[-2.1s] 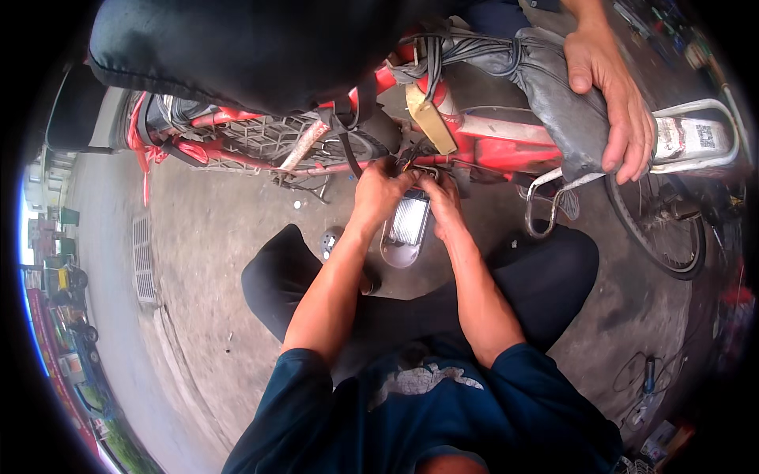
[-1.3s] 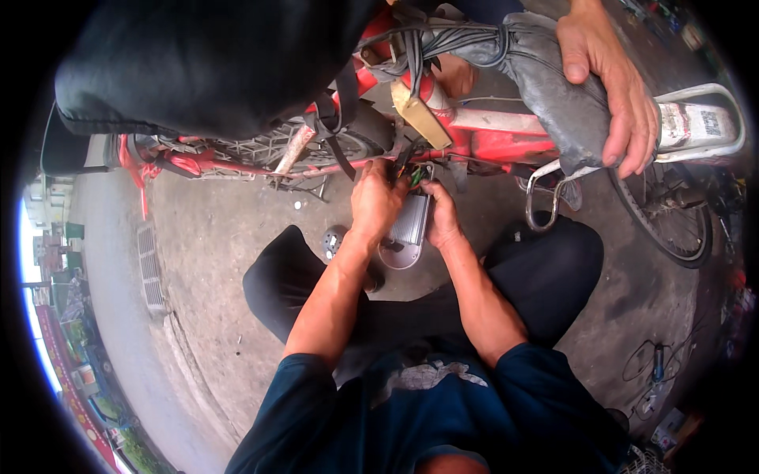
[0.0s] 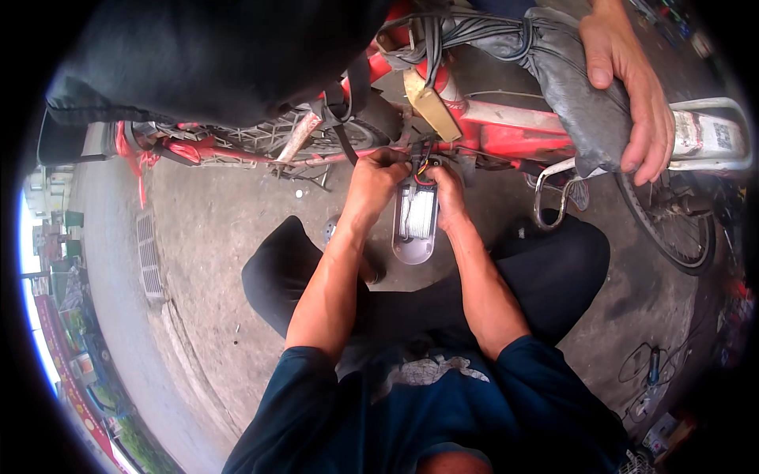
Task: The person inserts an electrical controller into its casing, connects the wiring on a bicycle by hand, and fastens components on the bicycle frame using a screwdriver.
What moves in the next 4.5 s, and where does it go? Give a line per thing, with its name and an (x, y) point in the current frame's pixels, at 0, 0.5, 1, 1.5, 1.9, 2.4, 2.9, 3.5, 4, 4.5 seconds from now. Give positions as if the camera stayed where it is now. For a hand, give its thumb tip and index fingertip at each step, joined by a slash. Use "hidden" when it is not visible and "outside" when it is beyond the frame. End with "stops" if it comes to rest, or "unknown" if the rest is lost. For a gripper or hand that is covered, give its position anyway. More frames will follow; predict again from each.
left hand: (407, 166)/(409, 161) (411, 177)/(410, 167) (398, 167)/(407, 158) (414, 166)/(412, 155) (413, 169)/(411, 155) (411, 168)/(408, 157) (405, 169)/(405, 154) (413, 174)/(410, 158) (416, 174)/(414, 158) (423, 171)/(417, 153)
right hand: (428, 169)/(418, 163) (425, 161)/(421, 156) (426, 160)/(420, 154) (430, 162)/(420, 152) (423, 159)/(421, 154) (428, 158)/(421, 152) (416, 161)/(417, 151) (421, 160)/(419, 151) (435, 178)/(434, 164) (434, 175)/(435, 163)

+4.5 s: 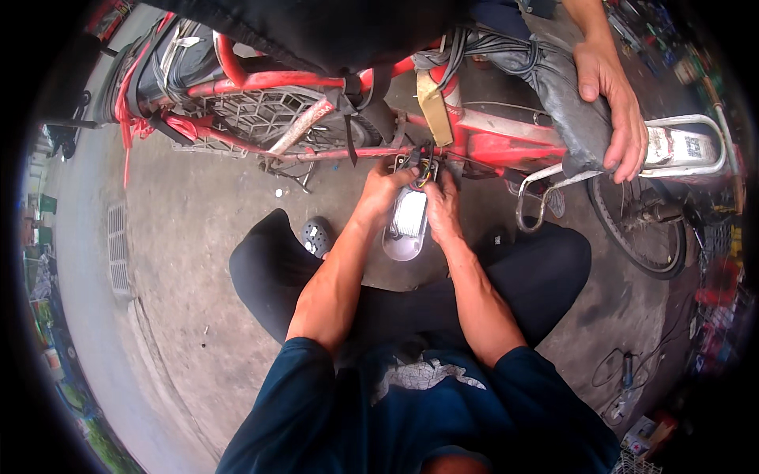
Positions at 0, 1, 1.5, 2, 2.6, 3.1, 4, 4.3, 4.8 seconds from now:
left hand: (416, 172)/(410, 156) (430, 169)/(411, 153) (431, 182)/(396, 144) (416, 182)/(400, 157) (399, 172)/(394, 168) (401, 173)/(400, 164) (401, 193)/(396, 166) (394, 188)/(388, 174) (406, 213)/(408, 188)
right hand: (425, 177)/(425, 167) (431, 181)/(431, 163) (426, 159)/(417, 157) (423, 156)/(412, 152) (421, 159)/(411, 156) (420, 158)/(412, 155) (435, 150)/(421, 152) stops

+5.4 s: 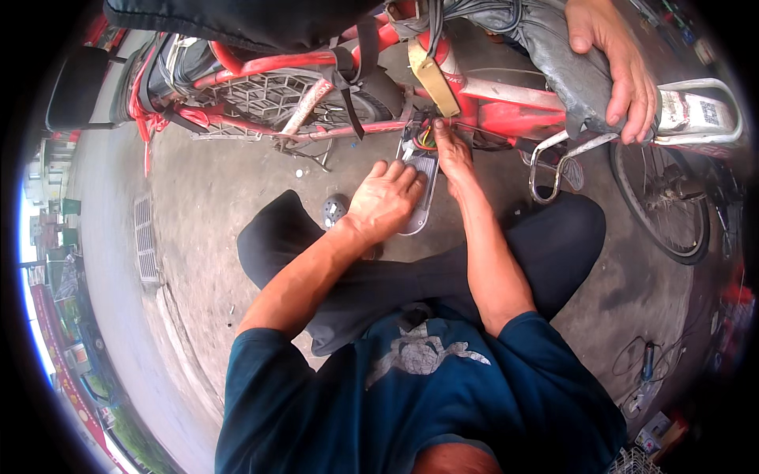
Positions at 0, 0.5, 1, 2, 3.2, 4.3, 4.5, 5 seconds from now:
silver finned controller with wires: (419, 177) (420, 167) (413, 165) (396, 159) (394, 164) (390, 160) (372, 149) (384, 180)
beige plastic controller casing: (421, 187) (422, 181) (417, 180) (405, 173) (404, 175) (405, 177) (406, 172) (422, 167)
left hand: (407, 204)/(421, 176) (410, 205)/(421, 176) (397, 203)/(405, 177) (387, 183)/(370, 153) (395, 184)/(376, 164) (380, 157)/(368, 157) (348, 147)/(352, 153) (376, 204)/(360, 180)
right hand: (439, 119)/(431, 125) (445, 113)/(432, 123) (441, 114)/(425, 124) (439, 119)/(428, 122) (435, 122)/(425, 121) (449, 127)/(410, 123) (454, 131)/(422, 124) (466, 125)/(429, 120)

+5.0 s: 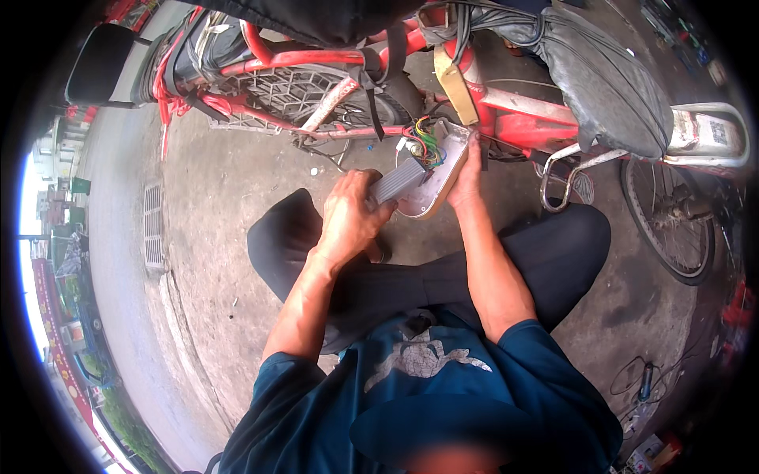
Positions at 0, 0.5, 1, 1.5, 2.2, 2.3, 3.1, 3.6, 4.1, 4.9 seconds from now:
silver finned controller with wires: (398, 181) (426, 188) (422, 189) (416, 193) (422, 205) (423, 206) (428, 208) (424, 207) (425, 211) (417, 204)
beige plastic controller casing: (435, 172) (444, 184) (440, 177) (432, 177) (431, 180) (431, 180) (433, 183) (429, 188) (429, 191) (423, 188)
left hand: (389, 204)/(374, 180) (409, 222)/(420, 201) (413, 229)/(422, 211) (417, 234)/(423, 223) (417, 129)/(424, 129) (418, 130)/(424, 129) (431, 141)/(430, 131) (418, 141)/(419, 140) (426, 146)/(428, 144) (424, 222)/(397, 204)
right hand: (481, 133)/(445, 126) (473, 140)/(447, 134) (465, 133)/(434, 133) (442, 130)/(442, 132) (450, 132)/(445, 135) (447, 132)/(443, 138) (448, 129)/(447, 134) (437, 138)/(444, 131) (439, 138)/(440, 139) (431, 139)/(434, 136)

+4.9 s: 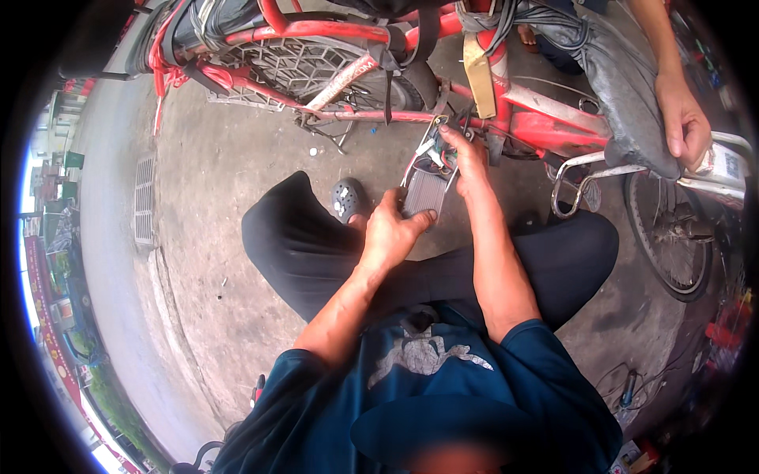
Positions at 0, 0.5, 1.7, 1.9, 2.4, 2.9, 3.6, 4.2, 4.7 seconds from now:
silver finned controller with wires: (425, 196) (428, 192) (432, 196) (437, 190) (438, 185) (438, 185) (437, 187) (439, 182) (433, 178)
left hand: (431, 215)/(403, 194) (434, 212)/(410, 189) (435, 228)/(402, 180) (444, 227)/(410, 170) (442, 216)/(412, 171) (438, 214)/(410, 174) (431, 216)/(411, 183) (433, 210)/(409, 182) (417, 212)/(392, 186)
right hand: (445, 129)/(446, 126) (449, 127)/(449, 125) (455, 127)/(446, 128) (457, 125)/(444, 128) (456, 123)/(446, 125) (455, 124)/(445, 126) (455, 126)/(444, 127) (458, 122)/(448, 126) (457, 118)/(451, 120)

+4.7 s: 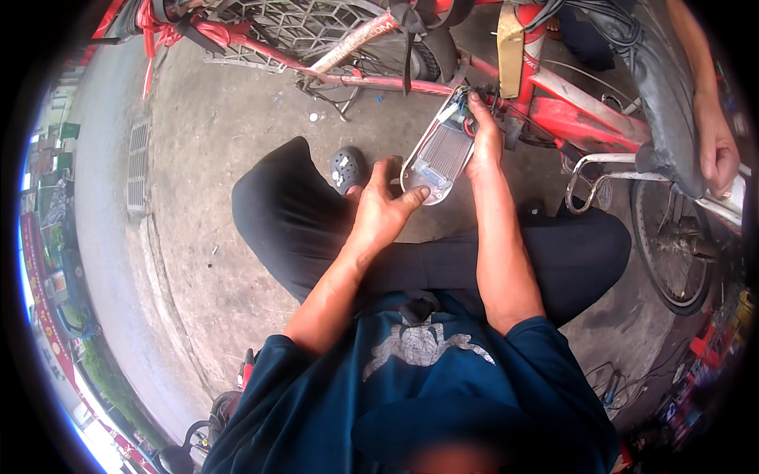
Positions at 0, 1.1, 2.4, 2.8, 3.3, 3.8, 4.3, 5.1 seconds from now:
beige plastic controller casing: (441, 154) (473, 144) (446, 149) (446, 153) (448, 154) (447, 159) (444, 158) (446, 164)
left hand: (425, 189)/(400, 159) (372, 158)/(381, 149) (448, 176)/(412, 150) (447, 179)/(412, 156) (431, 193)/(421, 161) (435, 187)/(428, 164) (431, 184)/(427, 155) (431, 187)/(433, 177)
right hand: (476, 94)/(468, 96) (493, 112)/(469, 91) (476, 98)/(466, 96) (478, 100)/(464, 99) (477, 97)/(469, 97) (467, 100)/(452, 107) (463, 97)/(449, 104) (459, 108)/(450, 110)

